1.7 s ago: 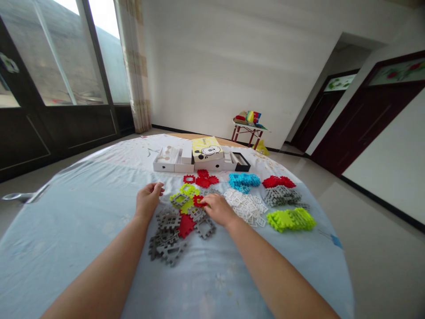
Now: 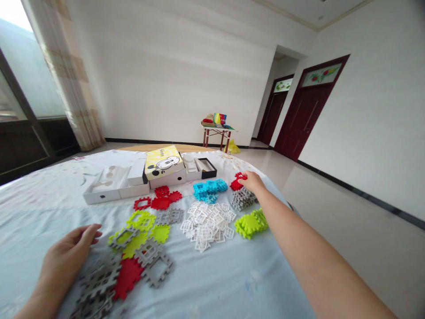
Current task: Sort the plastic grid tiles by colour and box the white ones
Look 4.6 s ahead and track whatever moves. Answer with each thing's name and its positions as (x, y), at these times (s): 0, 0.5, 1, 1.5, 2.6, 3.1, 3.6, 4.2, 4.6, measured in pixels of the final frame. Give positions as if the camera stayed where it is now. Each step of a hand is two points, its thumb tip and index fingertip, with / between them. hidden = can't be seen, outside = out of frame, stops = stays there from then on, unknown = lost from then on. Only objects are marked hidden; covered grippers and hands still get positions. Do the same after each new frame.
grey square tile: (174, 216) (174, 216) (174, 216) (173, 218) (196, 201) (240, 193) hidden hidden hidden
grey square tile: (164, 217) (164, 217) (164, 217) (164, 217) (164, 217) (164, 217) (164, 217) (166, 217) (225, 188)
right hand: (239, 180)/(241, 176) (243, 177)/(244, 172) (184, 213)/(180, 208) (176, 214)/(170, 213) (198, 211)/(198, 197) (238, 194)/(241, 186) (177, 233)/(172, 224) (173, 224)/(171, 211) (224, 194)/(225, 184)

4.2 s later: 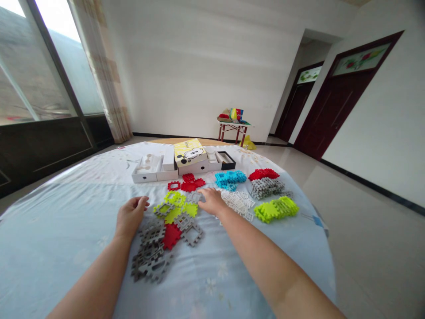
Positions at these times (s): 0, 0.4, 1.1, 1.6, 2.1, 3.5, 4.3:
grey square tile: (194, 197) (245, 177) (262, 183) hidden hidden hidden hidden
grey square tile: (184, 222) (184, 222) (184, 222) (184, 222) (187, 226) (242, 176) (269, 182)
right hand: (199, 203)/(197, 193) (244, 182)/(245, 173) (265, 179)/(265, 173) (194, 224)/(193, 215) (190, 216)/(189, 220) (241, 182)/(243, 172) (276, 175)/(276, 171)

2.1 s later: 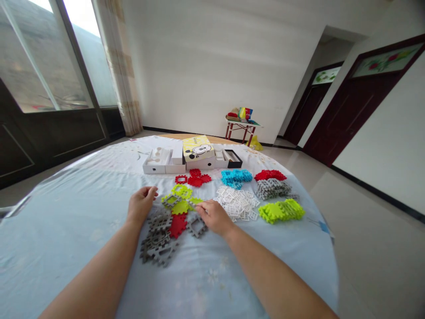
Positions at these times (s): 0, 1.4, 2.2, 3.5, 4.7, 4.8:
grey square tile: (193, 217) (248, 174) (275, 183) hidden hidden hidden
grey open-centre tile: (197, 227) (197, 227) (197, 227) (219, 190) hidden hidden
right hand: (196, 209)/(194, 212) (247, 181)/(250, 170) (283, 176)/(284, 173) (222, 200)/(224, 189) (169, 249)/(169, 225) (153, 272)/(152, 236)

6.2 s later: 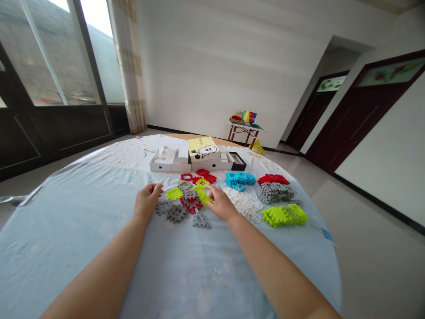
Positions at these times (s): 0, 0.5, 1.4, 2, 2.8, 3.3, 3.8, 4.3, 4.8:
lime green solid tile: (203, 196) (206, 215) (295, 199) hidden hidden hidden hidden hidden hidden
grey triangular tile: (201, 221) (201, 221) (201, 221) (201, 221) (201, 219) (215, 214) (300, 188) (305, 198) hidden
right hand: (209, 203)/(204, 187) (202, 225)/(201, 210) (287, 202)/(291, 192) (260, 199)/(258, 190) (208, 227)/(206, 214) (222, 212)/(221, 211) (306, 189)/(305, 189) (311, 197)/(308, 201) (247, 183)/(243, 185)

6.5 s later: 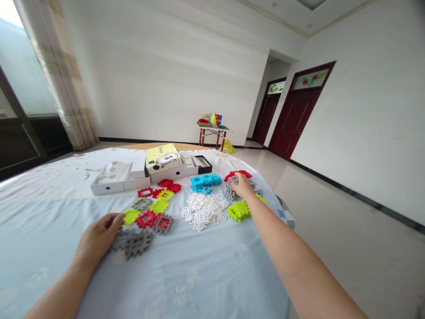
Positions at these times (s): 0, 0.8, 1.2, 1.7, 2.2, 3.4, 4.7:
grey open-centre tile: (163, 223) (163, 223) (163, 223) (163, 223) (151, 224) (222, 180) hidden
right hand: (233, 183)/(233, 173) (223, 182)/(224, 177) (231, 186)/(230, 183) (208, 191)/(207, 186) (165, 227)/(165, 225) (220, 184)/(223, 177) (160, 233)/(160, 222)

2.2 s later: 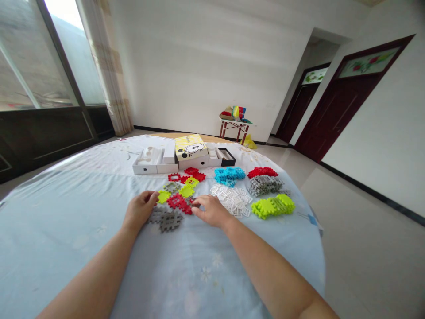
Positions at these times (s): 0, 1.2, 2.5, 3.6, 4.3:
grey open-centre tile: (193, 205) (254, 173) hidden hidden hidden
grey square tile: (171, 221) (171, 221) (171, 221) (246, 177) (273, 180)
right hand: (193, 209)/(192, 208) (245, 178)/(249, 171) (188, 214)/(188, 204) (240, 181)/(244, 174) (276, 176)/(280, 180)

